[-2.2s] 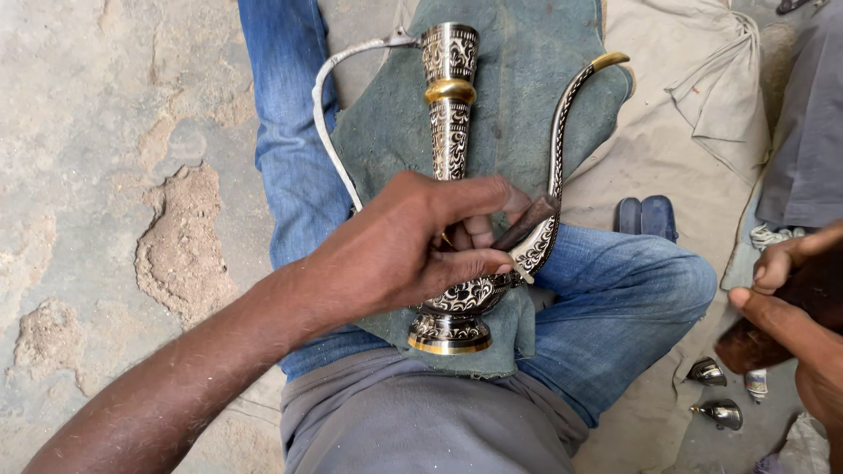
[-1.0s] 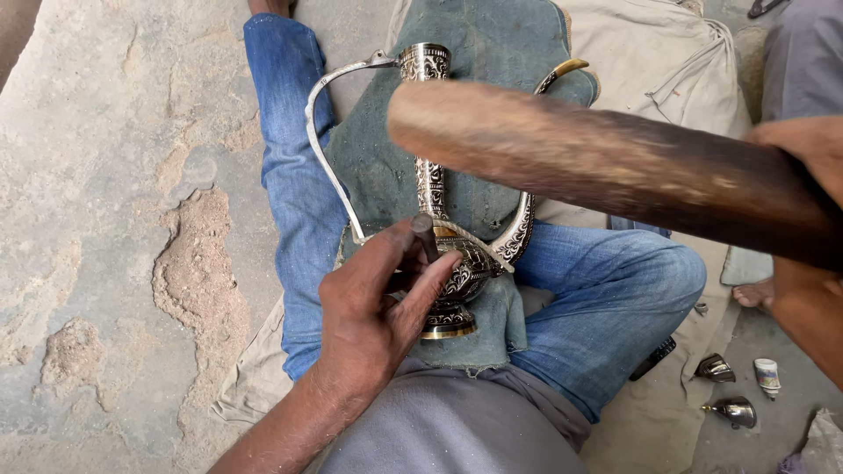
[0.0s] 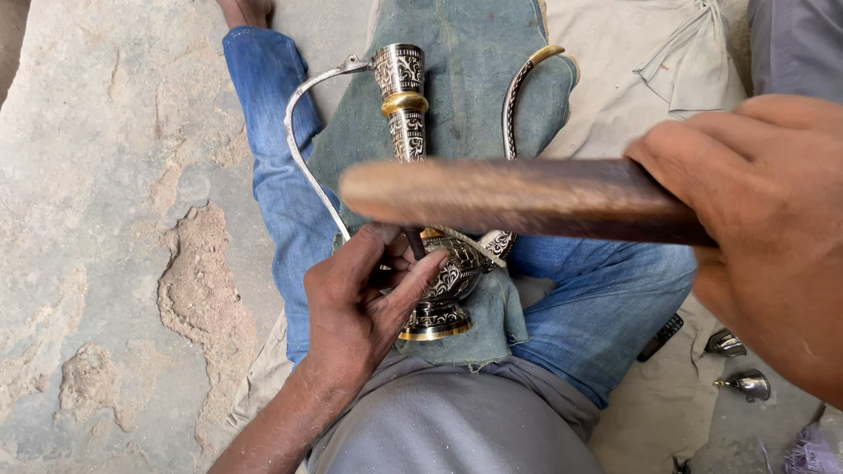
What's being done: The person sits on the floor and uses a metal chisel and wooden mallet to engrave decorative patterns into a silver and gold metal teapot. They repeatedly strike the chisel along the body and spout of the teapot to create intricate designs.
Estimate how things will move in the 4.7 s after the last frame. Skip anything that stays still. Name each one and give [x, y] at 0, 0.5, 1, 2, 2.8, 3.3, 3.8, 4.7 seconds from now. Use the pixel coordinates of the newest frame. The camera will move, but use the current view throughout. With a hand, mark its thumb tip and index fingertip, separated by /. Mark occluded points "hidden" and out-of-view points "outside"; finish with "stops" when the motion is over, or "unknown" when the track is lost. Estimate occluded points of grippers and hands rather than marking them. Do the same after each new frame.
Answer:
metal chisel: [415, 244] [421, 241] [432, 241] [446, 248] [446, 247] [393, 224] [393, 220] [400, 219]
wooden mallet stick: [540, 200] [513, 185] [602, 121] [640, 179] [647, 218] [580, 244] [506, 53] [488, 75]
left hand: [439, 262]/[411, 224] [443, 271]/[418, 224] [452, 277]/[433, 229] [457, 284]/[444, 243] [453, 277]/[447, 229] [424, 254]/[393, 248] [424, 247]/[394, 249] [425, 251]/[405, 236]
right hand: [663, 221]/[641, 151] [649, 228]/[622, 164] [711, 214]/[677, 185] [725, 245]/[712, 217] [729, 280]/[718, 229] [690, 288]/[659, 229] [697, 141]/[647, 95] [633, 147]/[597, 98]

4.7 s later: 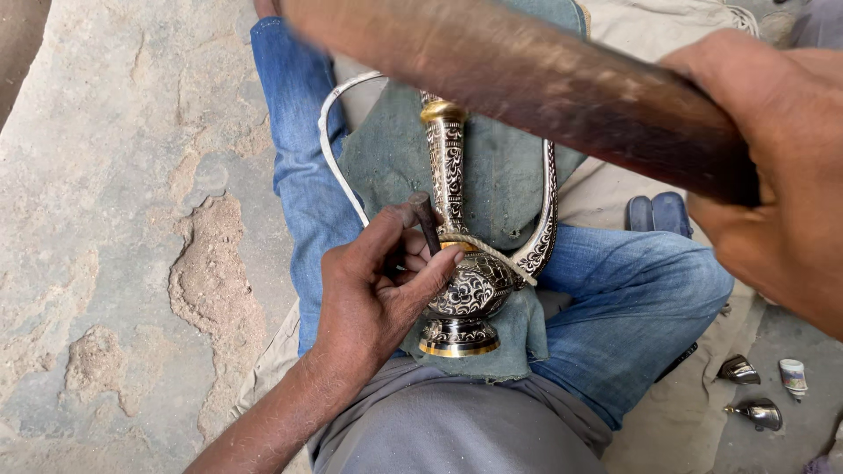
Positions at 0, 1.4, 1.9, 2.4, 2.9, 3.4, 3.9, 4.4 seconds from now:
metal chisel: [428, 225] [434, 226] [429, 233] [433, 227] [499, 220] [498, 231] [500, 227] [517, 240]
wooden mallet stick: [533, 86] [668, 88] [674, 96] [819, 64] [806, 283] outside [817, 167] [789, 180]
left hand: [452, 259]/[432, 242] [455, 257]/[431, 251] [458, 265]/[430, 254] [459, 256]/[433, 250] [500, 265]/[508, 199] [501, 269]/[509, 216] [498, 271]/[511, 211] [507, 277]/[527, 217]
right hand: [681, 170]/[649, 118] [765, 207]/[673, 159] [693, 197]/[680, 120] [695, 143]/[709, 106] [769, 273]/[822, 161] [745, 294]/[750, 259] [752, 268]/[763, 236] [727, 286]/[739, 238]

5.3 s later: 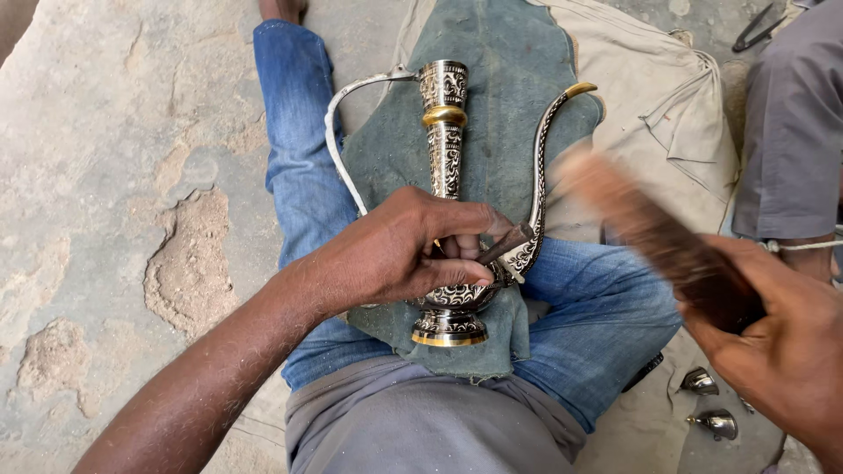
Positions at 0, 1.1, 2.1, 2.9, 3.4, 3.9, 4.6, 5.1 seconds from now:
engraved silver and gold teapot: [448, 224] [448, 224] [448, 224] [461, 217] [480, 216] [476, 218] [465, 236] [465, 236]
metal chisel: [502, 246] [545, 332] [348, 199] [372, 163] [342, 155] [362, 238] [351, 282] hidden
wooden mallet stick: [661, 244] [683, 440] [655, 435] [641, 346] [672, 333] [664, 347] [585, 357] hidden
thin off-white rope: [511, 271] hidden [453, 240] [458, 229] [433, 230] [457, 237] [430, 260] [370, 308]
left hand: [489, 286]/[518, 234] [514, 343]/[570, 330] [369, 192]/[375, 191] [394, 148]/[395, 140] [340, 118]/[355, 116] [362, 220]/[377, 221] [374, 272]/[384, 254] [411, 333]/[406, 308]
right hand: [686, 294]/[694, 249] [627, 431]/[648, 432] [561, 371]/[589, 349] [550, 341]/[572, 320] [568, 344]/[593, 321] [566, 356]/[590, 330] [553, 314]/[553, 307] [502, 219]/[512, 181]

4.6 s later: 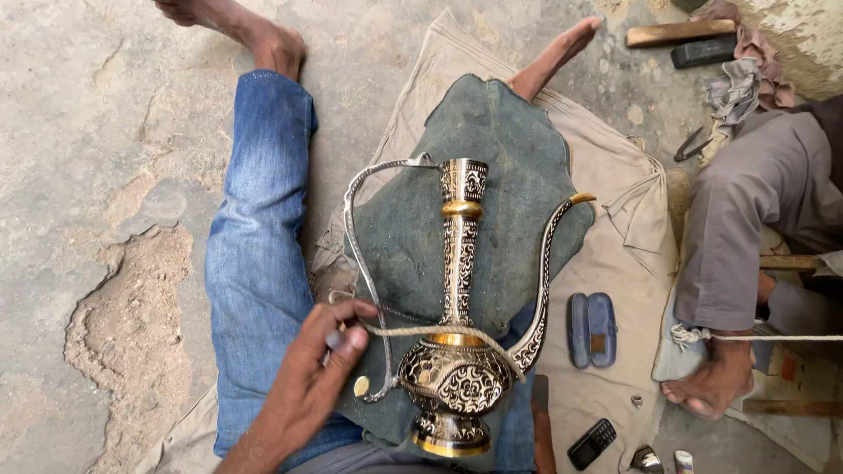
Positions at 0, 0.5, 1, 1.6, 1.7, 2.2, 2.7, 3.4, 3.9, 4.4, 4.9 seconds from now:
engraved silver and gold teapot: [457, 316] [457, 316] [651, 309] [494, 420] [484, 421] [508, 428] [483, 399] [467, 377] [477, 383] [484, 383] [486, 383]
metal chisel: [332, 345] hidden hidden [434, 253] [405, 269] [408, 302] [449, 250] [284, 246] [297, 203] [274, 254] [453, 296]
wooden mallet stick: [541, 424] hidden hidden hidden hidden hidden hidden hidden hidden hidden [515, 473]
thin off-white rope: [419, 330] [355, 375] [334, 337] [513, 257] [488, 271] [461, 295] [513, 275] [379, 249] [372, 258] [356, 265] [325, 295]
left hand: [359, 336]/[368, 316] [391, 405]/[387, 377] [427, 403]/[431, 395] [448, 273]/[452, 256] [419, 285]/[435, 258] [412, 298]/[450, 277] [445, 262]/[482, 233] [288, 236]/[304, 233] [299, 190]/[312, 197] [290, 251]/[300, 245] [452, 315]/[472, 301]
right hand: [514, 378]/[513, 370] [487, 292]/[497, 256] [631, 282]/[655, 260] [449, 422]/[500, 453] [437, 430]/[480, 462] [457, 461]/outside [448, 458]/[463, 450] [406, 402]/[419, 397] [405, 429]/[418, 416] [429, 437]/[437, 413] [501, 425]/[508, 405]

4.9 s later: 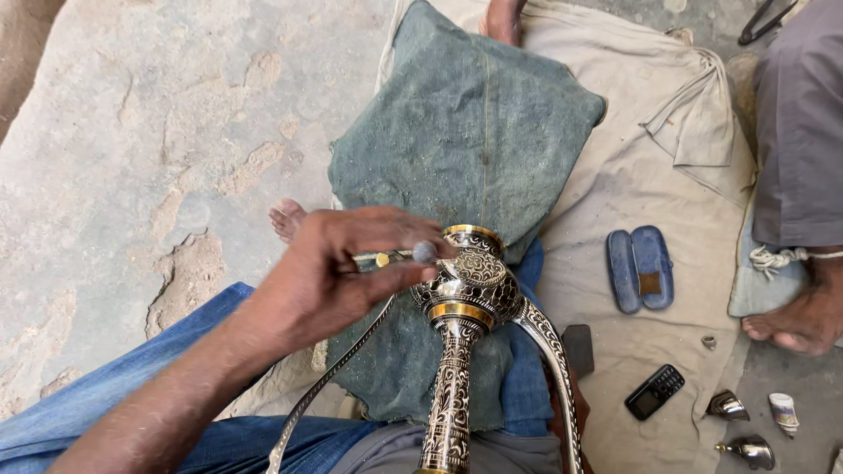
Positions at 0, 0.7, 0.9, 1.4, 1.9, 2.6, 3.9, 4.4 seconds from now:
metal chisel: [419, 254] [482, 225] [499, 249] [488, 246] [490, 238] [494, 239] [520, 235] [509, 226]
wooden mallet stick: [569, 424] [716, 300] [726, 261] [642, 245] [686, 200] [669, 239] [700, 196] [632, 229]
left hand: [421, 274]/[441, 256] [483, 271]/[487, 234] [490, 279]/[507, 227] [482, 282]/[481, 246] [483, 278]/[498, 221] [487, 277]/[503, 217] [512, 264]/[523, 219] [500, 265]/[509, 214]
right hand: [552, 378]/[559, 357] [630, 356]/[653, 329] [659, 347]/[672, 310] [714, 303]/[709, 257] [730, 293]/[714, 253] [723, 287]/[725, 258] [702, 303]/[702, 264] [696, 285]/[681, 245]

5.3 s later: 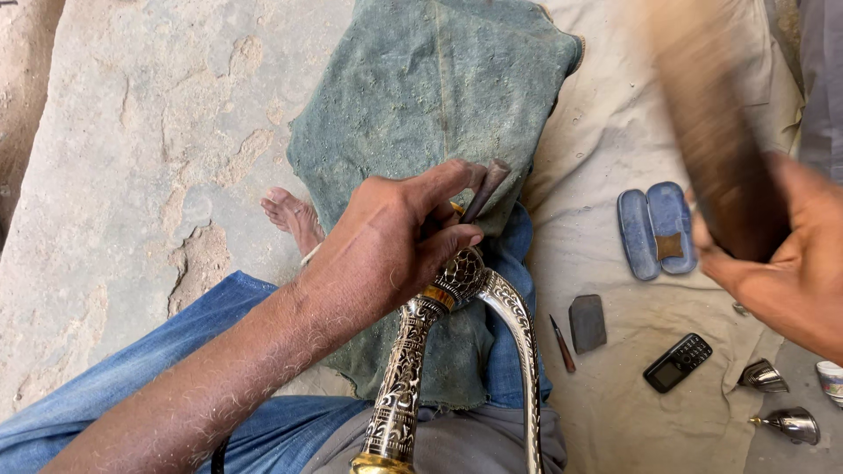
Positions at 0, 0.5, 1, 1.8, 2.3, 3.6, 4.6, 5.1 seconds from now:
metal chisel: [482, 195] [485, 196] [486, 198] [487, 199] [487, 201] [490, 207] [490, 214] [495, 215]
wooden mallet stick: [718, 132] [655, 150] [655, 174] [637, 184] [711, 135] [714, 133] [698, 115] [622, 131]
left hand: [477, 239]/[475, 186] [477, 241]/[474, 190] [479, 243]/[479, 188] [477, 244]/[467, 199] [478, 245]/[470, 200] [478, 253]/[465, 210] [482, 252]/[491, 199] [479, 259]/[478, 214]
right hand: [709, 254]/[687, 201] [697, 250]/[683, 201] [700, 257]/[694, 214] [693, 249]/[681, 205] [682, 247]/[669, 207] [685, 250]/[677, 216] [664, 241]/[668, 198] [637, 228]/[638, 180]

